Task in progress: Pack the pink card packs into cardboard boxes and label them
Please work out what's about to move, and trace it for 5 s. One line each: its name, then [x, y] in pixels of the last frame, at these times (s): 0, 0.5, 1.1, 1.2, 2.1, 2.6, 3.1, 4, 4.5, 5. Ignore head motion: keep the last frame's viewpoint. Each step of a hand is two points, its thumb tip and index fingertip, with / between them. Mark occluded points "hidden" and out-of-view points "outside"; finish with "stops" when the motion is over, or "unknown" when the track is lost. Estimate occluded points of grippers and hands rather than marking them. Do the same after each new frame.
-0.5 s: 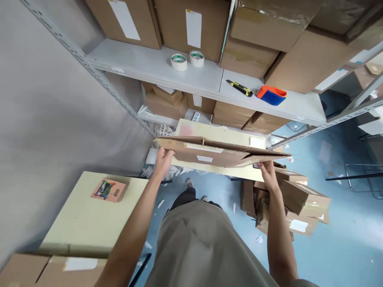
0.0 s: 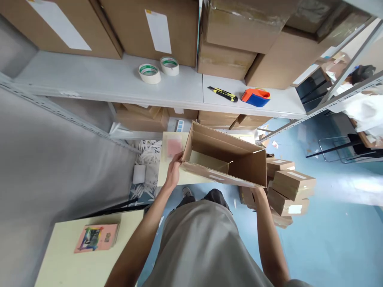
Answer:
brown cardboard box: [224, 157] [227, 145] [231, 140] [231, 140] [229, 141] [228, 143] [227, 143] [225, 145] [217, 144] [217, 144]
orange and blue tape dispenser: [256, 97] [256, 97] [256, 97] [256, 97] [256, 97] [256, 97] [256, 97] [256, 97] [253, 95] [244, 114]
left hand: [183, 157]/[187, 152] [206, 145]/[199, 138] [203, 141]/[195, 139] [202, 145]/[197, 140] [210, 141]/[196, 113] [209, 142]/[207, 135] [208, 141]/[207, 133] [216, 131]/[215, 132] [259, 99]/[260, 96] [249, 123]/[244, 124]

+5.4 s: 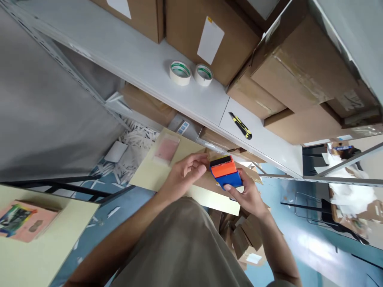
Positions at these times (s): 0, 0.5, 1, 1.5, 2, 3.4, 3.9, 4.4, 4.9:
orange and blue tape dispenser: [226, 173] [212, 179] [230, 182] [239, 173] [235, 173] [239, 180] [246, 183] [282, 197] [258, 191]
left hand: [209, 167]/[212, 161] [192, 157]/[191, 163] [180, 155]/[182, 161] [195, 161]/[196, 165] [197, 169]/[191, 148] [207, 174]/[205, 157] [207, 164]/[201, 164] [204, 163]/[196, 162] [203, 163]/[196, 161]
right hand: [223, 184]/[227, 177] [206, 187]/[214, 182] [221, 185]/[236, 188] [226, 175]/[245, 185] [219, 173]/[238, 184] [235, 182]/[249, 189] [249, 185]/[257, 190] [290, 199]/[295, 205] [265, 193]/[268, 194]

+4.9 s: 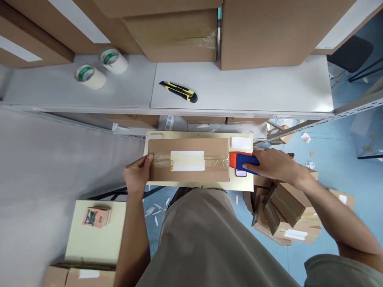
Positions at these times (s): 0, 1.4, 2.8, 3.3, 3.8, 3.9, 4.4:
brown cardboard box: [189, 160] [180, 167] [181, 162] [187, 163] [187, 151] stops
orange and blue tape dispenser: [245, 163] [228, 92] [232, 92] stops
left hand: [150, 156]/[150, 156] [218, 130]/[218, 114] [153, 186]/[158, 184] [163, 160]/[162, 150] [151, 174]/[151, 167] [155, 173]/[153, 171] [135, 164]/[139, 158]
right hand: [245, 165]/[256, 164] [223, 99]/[227, 86] [210, 192]/[211, 193] [212, 161]/[221, 157] [217, 178]/[221, 173] [216, 177]/[221, 175] [205, 167]/[212, 159]

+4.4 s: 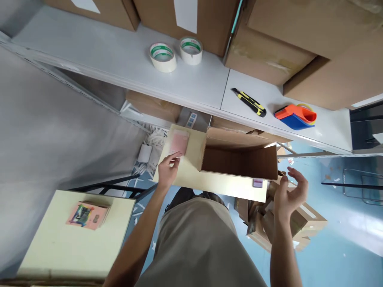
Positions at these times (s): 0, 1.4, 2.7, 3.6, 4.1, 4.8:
brown cardboard box: [238, 155] [238, 155] [232, 155] [229, 153] [229, 156] [227, 158]
pink card pack in clear wrap: [178, 143] [165, 140] [248, 165] hidden hidden hidden
left hand: [179, 158]/[181, 153] [162, 143]/[165, 144] [238, 157]/[244, 151] [213, 167]/[206, 152] [213, 158]/[209, 130] [206, 155]/[206, 148]
right hand: [286, 176]/[290, 170] [168, 149]/[167, 147] [291, 175]/[289, 166] [260, 175]/[260, 162] [256, 166]/[273, 150] [261, 167]/[257, 163]

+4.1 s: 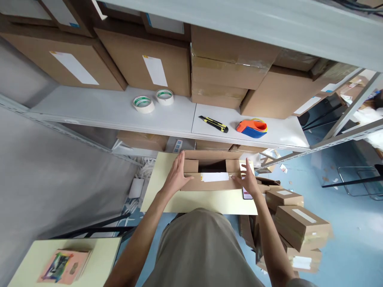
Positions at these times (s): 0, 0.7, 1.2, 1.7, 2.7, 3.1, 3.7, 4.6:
brown cardboard box: [212, 171] [210, 174] [208, 179] [206, 177] [205, 172] stops
orange and blue tape dispenser: [252, 128] [252, 128] [252, 128] [252, 128] [242, 146] [218, 167] [188, 189] [178, 187]
left hand: [192, 175]/[183, 150] [185, 173]/[185, 167] [184, 179]/[189, 172] [189, 172]/[191, 170] [240, 159]/[237, 154] [213, 181]/[212, 179] [166, 175]/[178, 181] [139, 180]/[152, 183]
right hand: [233, 175]/[245, 158] [237, 175]/[235, 173] [235, 181]/[230, 177] [234, 180]/[230, 175] [240, 152]/[243, 150] [215, 176]/[217, 170] [186, 199]/[194, 192] [178, 200]/[183, 190]

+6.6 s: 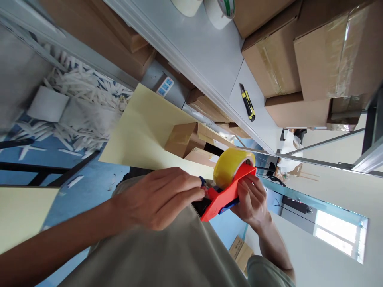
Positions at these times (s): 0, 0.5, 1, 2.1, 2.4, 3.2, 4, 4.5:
brown cardboard box: [199, 143] [199, 143] [199, 143] [199, 143] [199, 143] [202, 148] [206, 154] [210, 154]
orange and blue tape dispenser: [226, 185] [215, 195] [201, 192] [220, 205] [232, 177] [215, 143] [212, 145] [221, 150]
right hand: [229, 192]/[224, 187] [220, 202]/[217, 196] [207, 201]/[206, 192] [230, 201]/[223, 202] [231, 189]/[234, 181] [212, 146]/[229, 152] [205, 147]/[223, 152] [215, 153]/[229, 158]

